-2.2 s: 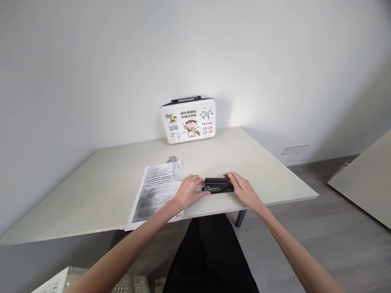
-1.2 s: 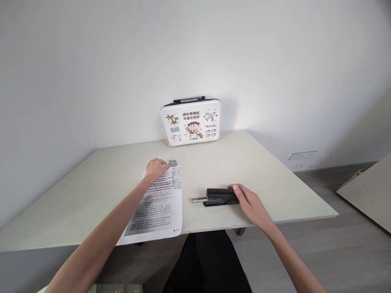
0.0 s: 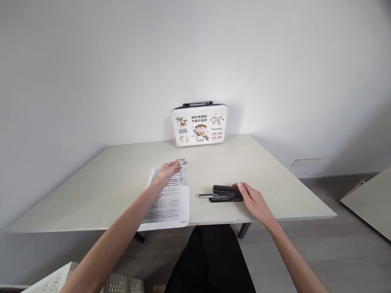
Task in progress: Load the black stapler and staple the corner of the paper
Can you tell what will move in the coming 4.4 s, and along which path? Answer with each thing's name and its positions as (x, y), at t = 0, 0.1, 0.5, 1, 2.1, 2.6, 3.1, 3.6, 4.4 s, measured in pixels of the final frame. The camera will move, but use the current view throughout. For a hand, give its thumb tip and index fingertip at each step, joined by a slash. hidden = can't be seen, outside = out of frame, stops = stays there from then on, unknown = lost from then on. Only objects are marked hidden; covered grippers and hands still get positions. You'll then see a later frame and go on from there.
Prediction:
printed paper: (167, 196) (167, 196) (167, 196) (167, 196) (167, 196) (167, 196) (168, 199) (181, 210) (188, 207)
strip of silver staples: (181, 164) (178, 162) (186, 165) (204, 193) hidden hidden hidden hidden hidden
left hand: (181, 160)/(181, 164) (180, 156)/(181, 160) (188, 164)/(188, 165) (209, 195)/(209, 194) (214, 213)/(212, 207) (216, 214)/(211, 200) (169, 229)/(187, 215) (183, 247)/(206, 231) (216, 207)/(218, 186)
right hand: (239, 184)/(232, 187) (240, 184)/(232, 187) (241, 184)/(232, 187) (240, 184)/(233, 187) (231, 201)/(230, 194) (232, 201)/(231, 196) (231, 201)/(232, 197) (230, 202)/(235, 199) (214, 176)/(213, 179)

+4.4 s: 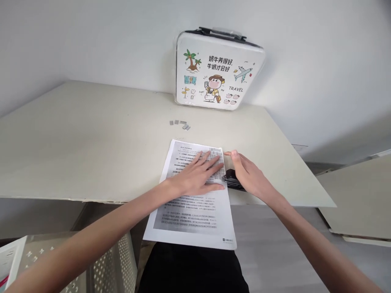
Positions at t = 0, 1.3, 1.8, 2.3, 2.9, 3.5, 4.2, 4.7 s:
black stapler with orange button: (235, 179) (227, 176) (246, 178) (238, 178) (286, 175) (278, 155) (207, 140) (208, 143)
printed paper: (193, 190) (200, 190) (199, 190) (185, 190) (233, 168) (265, 146) stops
left hand: (225, 190)/(228, 164) (233, 190)/(231, 163) (231, 190)/(230, 162) (209, 186)/(211, 159) (224, 185)/(230, 158) (240, 136)/(240, 129) (193, 132)/(193, 125) (189, 131)/(190, 134)
right hand: (234, 153)/(223, 155) (222, 157)/(217, 158) (221, 164)/(214, 153) (236, 183)/(234, 174) (288, 179)/(290, 173) (278, 157)/(279, 154) (207, 142)/(206, 138) (221, 129)/(213, 134)

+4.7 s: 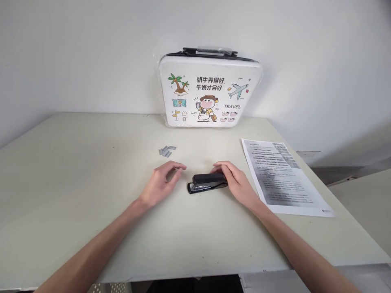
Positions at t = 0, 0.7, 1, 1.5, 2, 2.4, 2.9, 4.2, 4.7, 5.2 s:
black stapler with orange button: (208, 182) (207, 179) (199, 181) (207, 172) (208, 171) (184, 142) (157, 140) (170, 135) stops
strip of silver staples: hidden hidden hidden (171, 176) (167, 177) (163, 178) (164, 177) (310, 162) (306, 167) (306, 167)
left hand: (183, 170)/(186, 170) (171, 156)/(181, 163) (173, 164)/(188, 167) (176, 164)/(181, 166) (192, 182)/(195, 165) (173, 164)/(178, 167) (165, 160)/(176, 161) (184, 161)/(198, 171) (185, 162)/(198, 173) (187, 163)/(196, 174)
right hand: (223, 165)/(213, 168) (211, 182)/(210, 178) (214, 182)/(202, 187) (221, 175)/(211, 176) (210, 174)/(212, 170) (184, 146)/(189, 143) (171, 143)/(171, 137) (304, 159)/(301, 161) (291, 171)/(304, 161) (263, 172)/(263, 164)

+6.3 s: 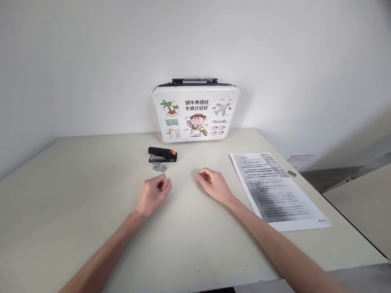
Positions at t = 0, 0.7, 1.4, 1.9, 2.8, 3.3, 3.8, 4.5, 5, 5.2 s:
black stapler with orange button: (162, 155) (166, 150) (187, 191) (183, 192) (186, 194) (186, 193) (187, 194) (188, 194) (189, 199) (186, 205)
strip of silver staples: hidden hidden hidden hidden (145, 176) (151, 174) (157, 194) (166, 200) (168, 214) (170, 217)
left hand: (171, 181)/(160, 188) (164, 153)/(161, 148) (184, 199)/(180, 185) (175, 200)/(169, 200) (153, 174)/(154, 172) (152, 172)/(151, 174) (159, 195)/(160, 193) (166, 201)/(167, 197) (165, 221)/(168, 213) (171, 220)/(169, 215)
right hand: (197, 175)/(197, 180) (198, 174)/(199, 179) (196, 175)/(194, 180) (195, 180)/(191, 182) (190, 200)/(192, 193) (190, 199)/(191, 191) (190, 200)/(192, 192) (191, 199)/(192, 191) (193, 202)/(191, 194) (191, 207)/(187, 198)

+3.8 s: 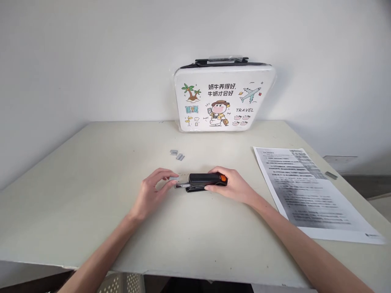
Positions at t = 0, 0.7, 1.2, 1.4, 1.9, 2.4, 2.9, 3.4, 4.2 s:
black stapler with orange button: (206, 181) (207, 182) (209, 186) (205, 192) (202, 195) (238, 211) (352, 248) (279, 207) (196, 153)
printed paper: (305, 190) (305, 190) (305, 190) (305, 190) (305, 190) (305, 190) (303, 179) (263, 206) (140, 218)
strip of silver staples: (174, 178) (183, 185) (185, 199) (186, 202) hidden hidden hidden hidden hidden
left hand: (176, 179)/(177, 178) (183, 187)/(184, 183) (182, 206)/(184, 198) (188, 206)/(186, 200) (190, 204)/(185, 197) (189, 188)/(189, 187) (306, 235)/(307, 206) (244, 241)/(248, 216) (96, 260)/(114, 238)
right hand: (207, 188)/(209, 181) (208, 187)/(209, 180) (211, 191)/(208, 182) (209, 196)/(204, 186) (204, 199)/(201, 190) (236, 213)/(239, 206) (346, 250)/(347, 238) (273, 206)/(276, 199) (196, 153)/(202, 151)

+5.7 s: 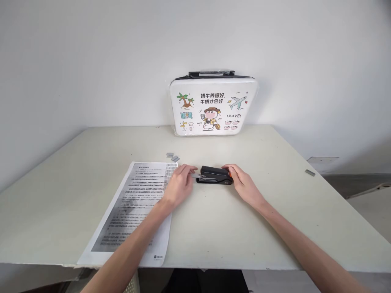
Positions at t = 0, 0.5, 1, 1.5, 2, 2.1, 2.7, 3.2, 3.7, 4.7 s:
printed paper: (138, 209) (138, 209) (138, 209) (138, 209) (138, 209) (138, 209) (138, 209) (138, 209) (142, 212) (146, 210)
strip of silver staples: hidden hidden hidden (186, 171) (183, 164) (182, 162) (180, 154) stops
left hand: (190, 175)/(198, 171) (181, 161)/(187, 163) (184, 165)/(194, 164) (187, 165)/(190, 166) (184, 150)/(187, 149) (185, 150)/(186, 148) (190, 180)/(194, 172) (203, 184)/(208, 175) (163, 179)/(163, 168) (126, 181)/(128, 171)
right hand: (230, 167)/(222, 171) (223, 178)/(220, 175) (218, 183)/(213, 188) (220, 184)/(212, 189) (225, 175)/(224, 171) (223, 175)/(223, 171) (219, 175)/(222, 169) (221, 177)/(223, 171) (223, 179)/(222, 172) (219, 174)/(220, 168)

